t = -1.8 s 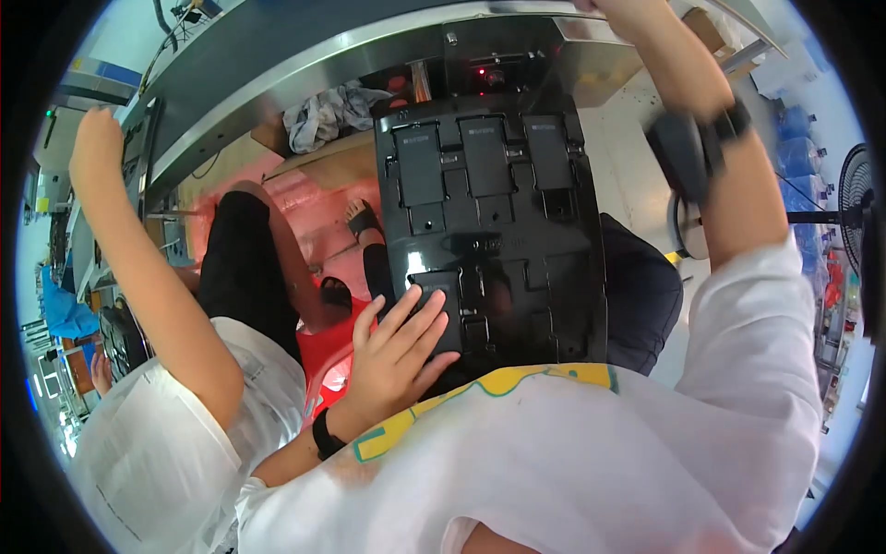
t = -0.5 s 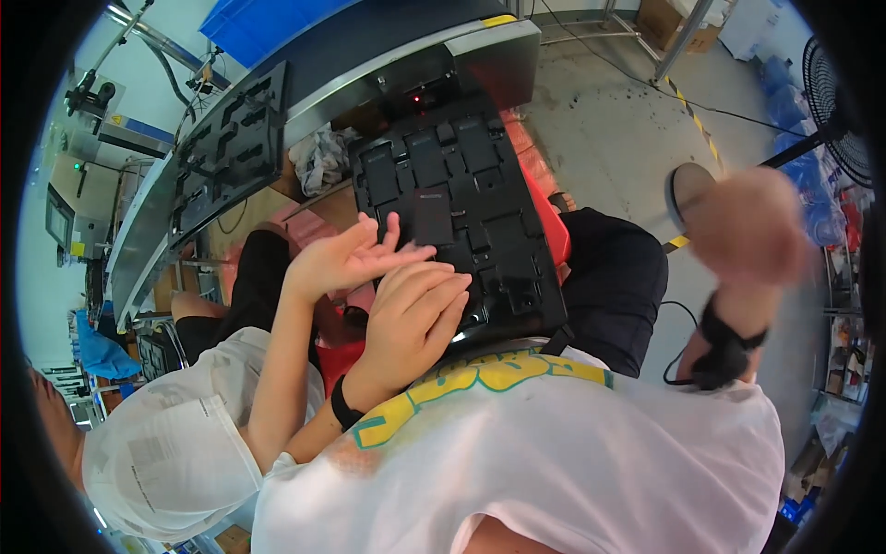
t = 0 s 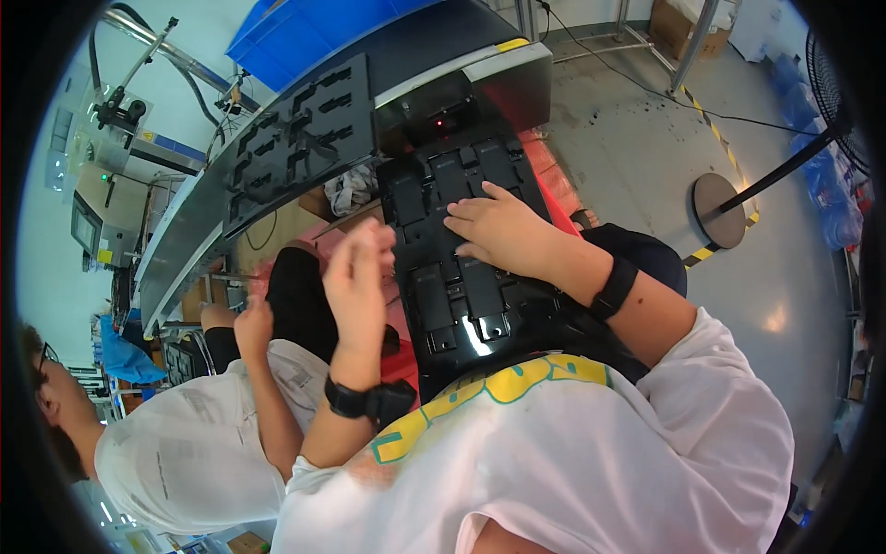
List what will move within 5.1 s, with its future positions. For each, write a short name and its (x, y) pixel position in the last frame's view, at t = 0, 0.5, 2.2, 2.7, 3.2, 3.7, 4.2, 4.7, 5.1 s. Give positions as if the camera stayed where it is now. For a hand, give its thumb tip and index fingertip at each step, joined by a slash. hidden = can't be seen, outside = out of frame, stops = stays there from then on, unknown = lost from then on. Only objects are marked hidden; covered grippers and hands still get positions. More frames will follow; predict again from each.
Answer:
black molded plastic tray: (298, 138) (348, 112) (472, 237) (474, 251) (470, 231) (463, 210) (471, 245) stops
flat black rectangular part: (485, 252) (523, 268) hidden hidden hidden hidden hidden hidden hidden
flat black rectangular part: hidden hidden hidden hidden hidden hidden (339, 67) (366, 56) (455, 194)
flat black rectangular part: hidden hidden hidden hidden hidden hidden (215, 139) (285, 104) (303, 98)
left hand: (364, 236)/(376, 227) (301, 145)/(326, 136) (399, 233)/(388, 228) (421, 248)/(419, 240) (449, 236)/(417, 237) (460, 229)/(427, 221) (245, 137)/(251, 131) (294, 110)/(284, 91) (318, 104)/(298, 88)
right hand: (468, 252)/(450, 222) (555, 318)/(535, 301) (504, 279)/(535, 222) (540, 273)/(549, 216) (677, 78)/(615, 43) outside (332, 65)/(364, 56) (350, 61)/(379, 58) (463, 211)/(490, 208)

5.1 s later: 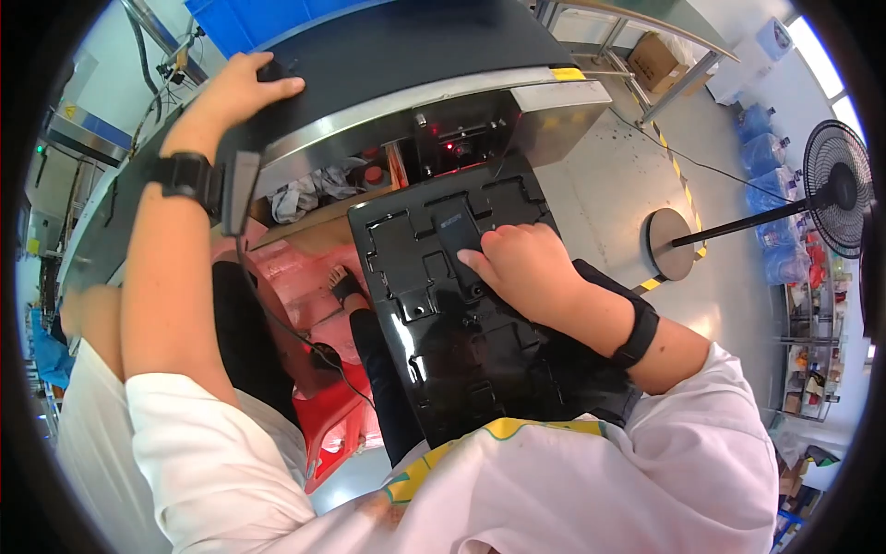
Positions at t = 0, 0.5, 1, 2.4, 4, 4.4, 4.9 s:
flat black rectangular part: (274, 72) (398, 263) (399, 249) stops
flat black rectangular part: hidden (214, 95) (214, 95) (511, 217) stops
flat black rectangular part: hidden (125, 178) (125, 178) (296, 127) (439, 372) (439, 383) (439, 383)
flat black rectangular part: hidden hidden hidden (176, 123) hidden (410, 3) (516, 132)
flat black rectangular part: hidden hidden hidden hidden (174, 136) (174, 136) (278, 58)
left hand: (293, 85)/(269, 56) (418, 303)/(401, 239) (426, 289)/(411, 241) (322, 139)/(283, 94) (467, 415)/(454, 384) (386, 335)/(383, 303) (291, 63)/(276, 30)
right hand: (471, 261)/(502, 261) (469, 279)/(454, 251) (371, 23)/(406, 38) (523, 229)/(548, 250) outside (421, 6)/(438, 5) (537, 129)/(560, 162)

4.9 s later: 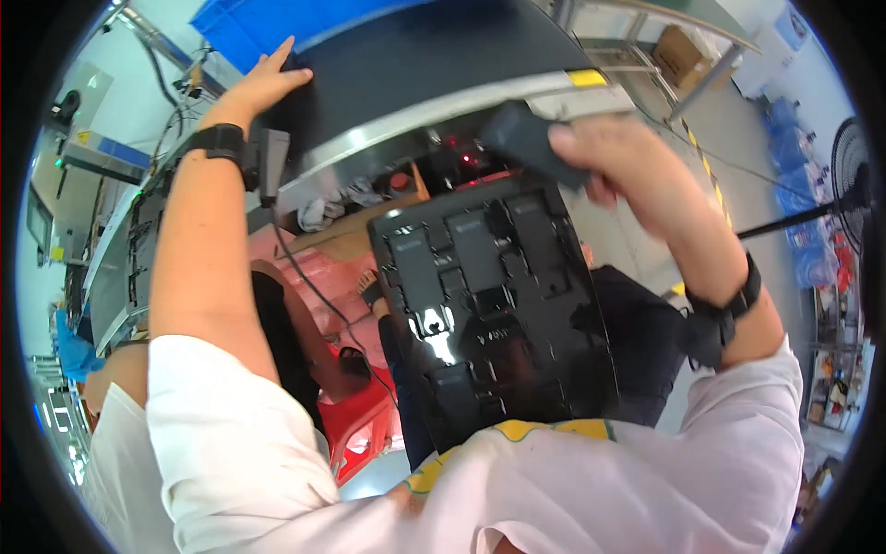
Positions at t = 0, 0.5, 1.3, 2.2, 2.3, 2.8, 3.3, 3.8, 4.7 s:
black molded plastic tray: (145, 235) (145, 235) (145, 235) (428, 75) (442, 118) (479, 318) (486, 323) (497, 322) (497, 322)
flat black rectangular part: (533, 143) (571, 353) (563, 342) (594, 378) (594, 378) hidden hidden hidden hidden
flat black rectangular part: (293, 66) (344, 77) (504, 356) (522, 383) (522, 383) hidden hidden hidden hidden
flat black rectangular part: hidden hidden hidden hidden (382, 34) (382, 34) (382, 34) (382, 34) (482, 105)
flat black rectangular part: hidden hidden hidden hidden hidden (150, 193) (150, 193) (150, 193) (336, 49)
left hand: (307, 71)/(290, 39) (362, 98)/(326, 54) (503, 400)/(511, 368) (410, 275)/(411, 247) (328, 253)/(369, 235) (380, 290)/(382, 272) (390, 279)/(394, 256) (333, 245)/(306, 207) (361, 68)/(322, 45)
right hand: (557, 137)/(583, 172) (587, 374)/(593, 387) (577, 380)/(565, 366) (528, 155)/(516, 125) (508, 265)/(501, 238) (515, 352)/(518, 303) (528, 331)/(529, 280) (562, 180)/(562, 156) (473, 125)/(510, 140)

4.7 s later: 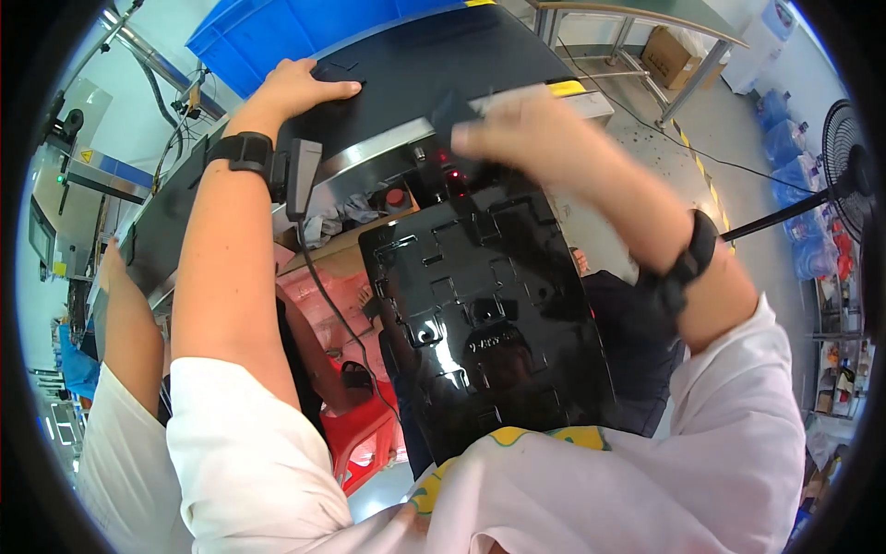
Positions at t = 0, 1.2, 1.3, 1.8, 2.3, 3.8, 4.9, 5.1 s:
flat black rectangular part: (460, 127) (463, 257) stops
flat black rectangular part: (330, 73) (403, 279) stops
flat black rectangular part: (318, 77) (318, 77) (318, 77) (376, 34) (540, 236) (526, 241) stops
flat black rectangular part: hidden (172, 191) (172, 191) (172, 191) (278, 108) (446, 406) (454, 408) (454, 408)
flat black rectangular part: hidden hidden hidden hidden hidden hidden (454, 34) (545, 223)
flat black rectangular part: hidden hidden hidden hidden hidden (164, 237) (164, 237) (292, 90)
left hand: (353, 92)/(316, 69) (485, 292)/(482, 248) (479, 298)/(481, 256) (238, 110)/(219, 87) (291, 121)/(259, 93) (452, 436)/(453, 397) (294, 106)/(282, 72) (297, 99)/(293, 68)
right hand: (458, 145)/(495, 157) outside (409, 9)/outside (388, 43)/(410, 32) (552, 235)/(565, 255) (570, 220)/(555, 188) (465, 34)/(490, 43) (571, 225)/(602, 244)

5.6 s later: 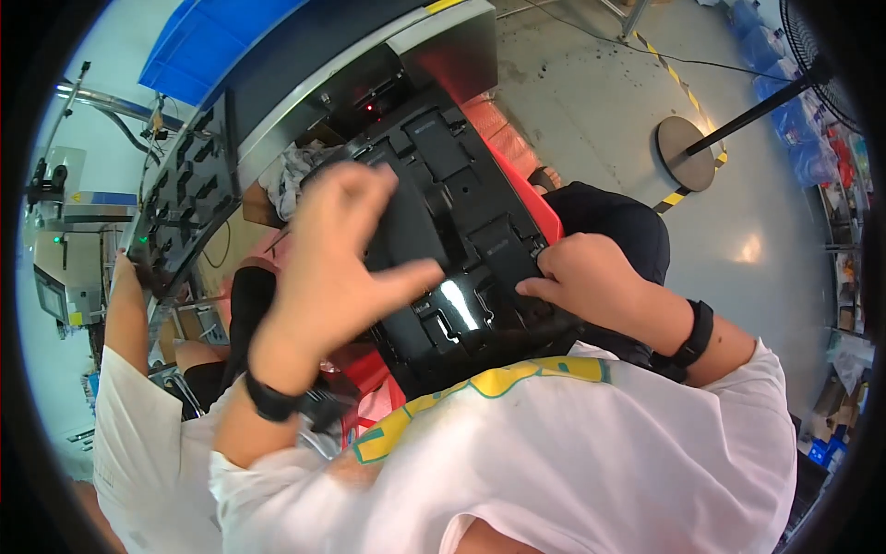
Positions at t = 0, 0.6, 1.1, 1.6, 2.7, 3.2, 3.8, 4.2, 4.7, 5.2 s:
black molded plastic tray: (187, 194) (187, 194) (252, 108) (431, 269) (419, 240) stops
flat black rectangular part: (404, 229) (442, 287) (437, 297) hidden hidden hidden hidden hidden hidden hidden
flat black rectangular part: hidden hidden hidden (154, 186) (154, 186) (284, 31) (336, 1) (397, 175) (386, 176) (376, 178)
flat black rectangular part: hidden hidden hidden (107, 257) (107, 257) (161, 213) (246, 164) (330, 216) (324, 216) (329, 209)
left hand: (417, 272)/(393, 181) (459, 325)/(458, 297) (218, 165)/(250, 152) (338, 289)/(348, 271) (186, 177)/(164, 172) (194, 124)/(188, 130) (274, 147)/(278, 170) (350, 227)/(340, 244) (369, 248)/(349, 218) (361, 241)/(348, 204)
right hand: (535, 293)/(561, 284) (536, 296)/(516, 275) (535, 291)/(525, 274) (496, 249)/(506, 194) outside (300, 18)/outside (329, 5)/(356, 2) (394, 205)/(435, 185) (409, 214)/(385, 188) (275, 32)/(301, 28)

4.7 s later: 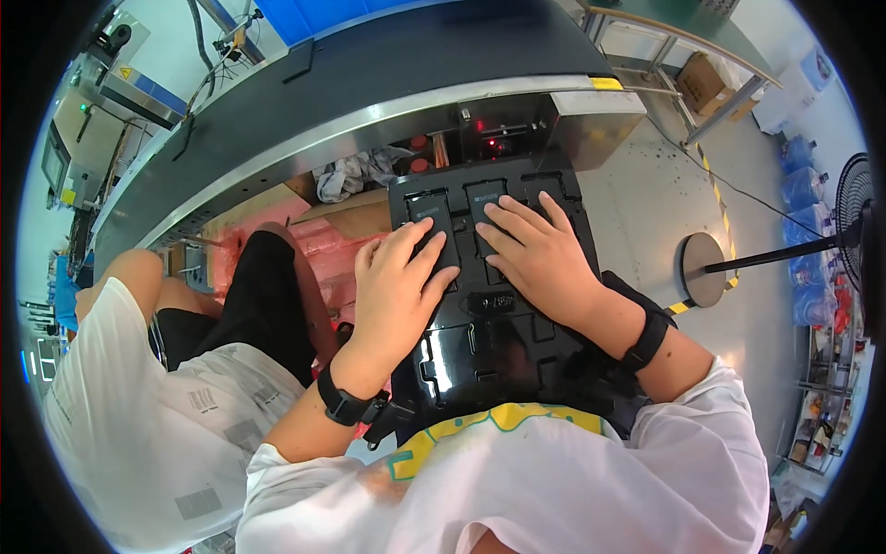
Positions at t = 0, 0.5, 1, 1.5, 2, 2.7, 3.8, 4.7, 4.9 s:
flat black rectangular part: (298, 61) (298, 61) (442, 17) (527, 96) (547, 212) (543, 198) (557, 215) stops
flat black rectangular part: (181, 137) (181, 137) (181, 137) (321, 48) (406, 113) (452, 362) (459, 358) (459, 358) hidden
flat black rectangular part: hidden hidden (168, 145) (168, 145) (168, 145) (168, 145) (419, 15) (568, 334) (569, 343)
flat black rectangular part: hidden hidden hidden hidden hidden (192, 146) (268, 65) (498, 347) (510, 357)
left hand: (450, 278)/(444, 242) (443, 267)/(447, 226) (415, 200)/(424, 163) (323, 53)/(318, 33) (408, 153)/(384, 90) (443, 407)/(442, 356) (271, 76)/(249, 83) (499, 372)/(487, 386) (505, 388)/(494, 354)
right hand: (499, 261)/(488, 228) (508, 33)/(514, 42) (445, 17)/(479, 11) (552, 102)/(592, 125) (556, 236)/(586, 241) (568, 241)/(550, 216) (418, 20)/(432, 13) (571, 362)/(597, 365) (567, 386)/(574, 349)

